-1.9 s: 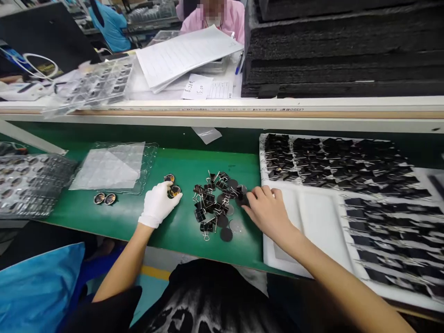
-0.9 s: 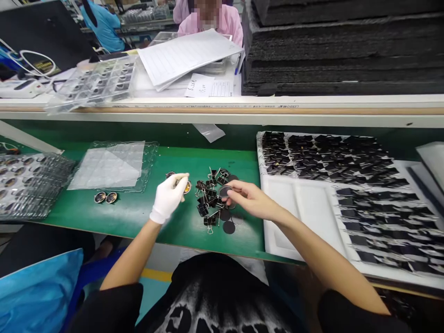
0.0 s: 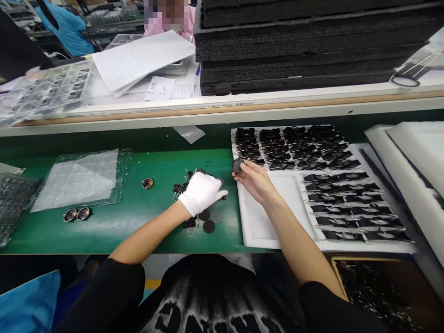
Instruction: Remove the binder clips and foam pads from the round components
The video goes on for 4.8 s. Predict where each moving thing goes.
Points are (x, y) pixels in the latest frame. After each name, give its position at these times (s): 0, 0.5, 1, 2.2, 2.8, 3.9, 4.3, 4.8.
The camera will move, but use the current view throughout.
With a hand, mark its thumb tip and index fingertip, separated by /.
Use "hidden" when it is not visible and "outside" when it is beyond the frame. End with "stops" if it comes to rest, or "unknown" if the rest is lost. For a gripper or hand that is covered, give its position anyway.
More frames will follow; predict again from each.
round metal component: (238, 167) (218, 190) (218, 204) (224, 183) (228, 186) (221, 198) (218, 203) (220, 189)
round black foam pad: (237, 166) (218, 189) (217, 202) (224, 182) (227, 184) (221, 197) (218, 202) (220, 188)
black binder clip: hidden hidden (208, 197) (216, 190) (184, 166) (208, 192) (205, 197) (181, 166)
left hand: (226, 190)/(214, 187) (209, 173)/(204, 186) (209, 206)/(187, 210) (202, 190)/(200, 201) (192, 167)/(190, 163) (209, 201)/(190, 205) (206, 209)/(193, 212) (184, 161)/(173, 176)
right hand: (238, 164)/(235, 165) (220, 188)/(217, 188) (215, 206)/(211, 206) (225, 180)/(223, 180) (225, 178)/(222, 184) (216, 199)/(218, 204) (213, 205)/(215, 210) (213, 194)/(212, 186)

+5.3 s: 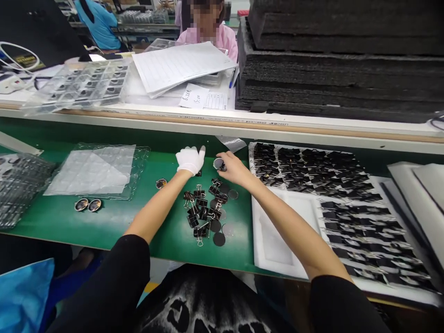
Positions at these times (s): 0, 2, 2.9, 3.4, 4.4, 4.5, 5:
round metal component: (219, 165) (215, 175) (306, 197) stops
round black foam pad: (219, 164) (215, 173) (306, 196) (306, 194) (304, 198) stops
round metal component: (161, 184) (161, 184) (161, 184) (161, 184) (168, 187) (175, 186) (226, 196)
black binder clip: (198, 173) (209, 173) (297, 196) stops
black binder clip: hidden (222, 176) (316, 198) (314, 197) stops
right hand: (221, 172)/(216, 159) (214, 169)/(216, 176) (306, 200)/(305, 194) (306, 198)/(303, 194) (234, 198)/(228, 187) (235, 196)/(230, 186) (232, 204)/(230, 198)

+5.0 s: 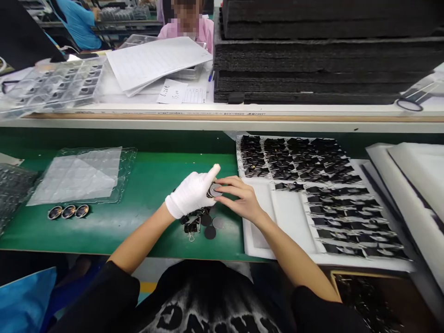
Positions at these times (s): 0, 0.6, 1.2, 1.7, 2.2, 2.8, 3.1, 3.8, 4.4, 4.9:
round metal component: (212, 191) (218, 189) (233, 177) (226, 186) (226, 188) (227, 187) (234, 175) (231, 178) (231, 180) (218, 177)
round black foam pad: (216, 190) (219, 187) (233, 176) (226, 185) (226, 186) (228, 186) (234, 174) (231, 178) (231, 179) (218, 176)
black binder clip: hidden hidden hidden (208, 175) (218, 180) (217, 183) (210, 171) (187, 172) stops
left hand: (214, 192)/(220, 166) (223, 193)/(226, 169) (204, 171)/(190, 180) (208, 177)/(199, 183) (214, 188)/(200, 193) (218, 190)/(202, 192) (211, 176)/(197, 185) (191, 141)/(183, 151) (189, 149)/(187, 152) (184, 148)/(183, 150)
right hand: (216, 198)/(214, 192) (220, 189)/(219, 183) (232, 177)/(233, 173) (227, 187)/(225, 179) (226, 190)/(225, 182) (228, 189)/(227, 182) (234, 176)/(235, 173) (229, 178)/(232, 175) (229, 178)/(229, 174) (212, 185)/(214, 172)

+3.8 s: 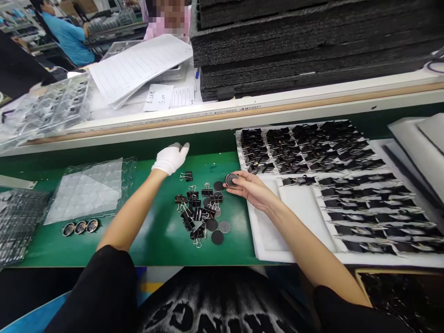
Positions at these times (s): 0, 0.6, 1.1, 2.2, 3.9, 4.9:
round metal component: (232, 180) (231, 183) (219, 179) (197, 177) (206, 176) (194, 172)
round black foam pad: (232, 179) (231, 181) (219, 178) (196, 176) (206, 175) (194, 171)
black binder clip: hidden hidden hidden hidden (214, 169) (200, 171)
left hand: (187, 145)/(180, 155) (187, 152)/(185, 155) (181, 152)/(181, 154) (181, 153)/(181, 156) (180, 147)/(179, 152) (174, 149)/(175, 152)
right hand: (229, 180)/(233, 176) (229, 181)/(230, 176) (213, 188)/(214, 175) (194, 184)/(192, 172) (201, 171)/(213, 166) (193, 176)/(195, 169)

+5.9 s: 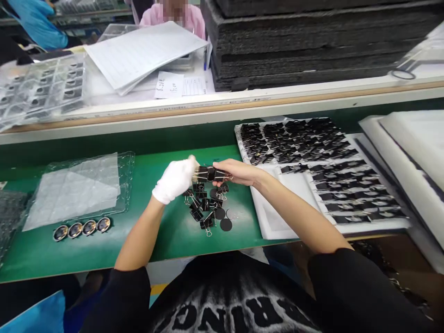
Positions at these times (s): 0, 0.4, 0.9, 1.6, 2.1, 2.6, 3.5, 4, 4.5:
round metal component: (211, 174) (243, 193) (296, 172) (294, 170) (294, 169) (301, 166) hidden hidden hidden
round black foam pad: (211, 172) (244, 191) (297, 171) (294, 169) (295, 168) (302, 165) hidden hidden hidden
round metal component: (104, 224) (104, 224) (104, 224) (104, 224) (104, 224) (104, 224) (104, 224) (104, 224) (170, 200)
round metal component: (90, 228) (90, 228) (90, 228) (90, 228) (90, 228) (90, 228) (100, 228) (105, 228) (124, 214)
black binder clip: (203, 173) (236, 194) hidden hidden hidden hidden hidden hidden hidden
black binder clip: (219, 175) (254, 193) (309, 172) (306, 170) (305, 168) (311, 168) hidden hidden hidden
left hand: (199, 160)/(196, 177) (236, 184)/(222, 196) (301, 178)/(282, 176) (303, 179)/(287, 172) (300, 177)/(285, 172) (306, 176)/(293, 172) (87, 231)/(80, 225) (94, 228)/(88, 219) (174, 204)/(159, 191)
right hand: (209, 163)/(210, 176) (243, 205)/(247, 208) (323, 209)/(319, 198) (308, 212)/(299, 207) (311, 211)/(304, 208) (311, 212)/(304, 209) (232, 191)/(216, 180) (230, 194)/(220, 182) (231, 187)/(224, 177)

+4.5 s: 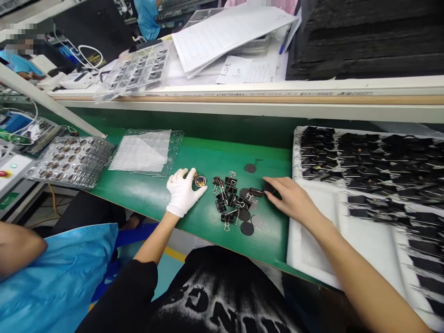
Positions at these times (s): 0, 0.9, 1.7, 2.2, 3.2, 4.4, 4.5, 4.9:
round metal component: (201, 181) (261, 184) (283, 175) (236, 141) (220, 152) (226, 152) (223, 145) (215, 138)
round metal component: (164, 179) (191, 169) (191, 169) (191, 169) (191, 169) (191, 169) hidden hidden
round black foam pad: (269, 188) (273, 178) (273, 172) (237, 141) (224, 153) (229, 152) (227, 145) (219, 138)
black binder clip: hidden hidden hidden (259, 179) (236, 158) (234, 155) (231, 148) (223, 143)
black binder clip: hidden hidden hidden hidden (230, 181) (230, 181) (230, 181) (231, 168)
left hand: (203, 186)/(194, 171) (259, 188)/(256, 178) (278, 179)/(267, 178) (242, 145)/(236, 142) (227, 153)/(224, 151) (230, 150)/(229, 149) (225, 144)/(227, 142) (217, 136)/(219, 135)
right hand: (267, 191)/(262, 179) (275, 183)/(267, 172) (282, 176)/(277, 169) (260, 174)/(252, 175) (243, 139)/(244, 135) (253, 131)/(252, 132) (239, 140)/(241, 145) (232, 158)/(236, 164)

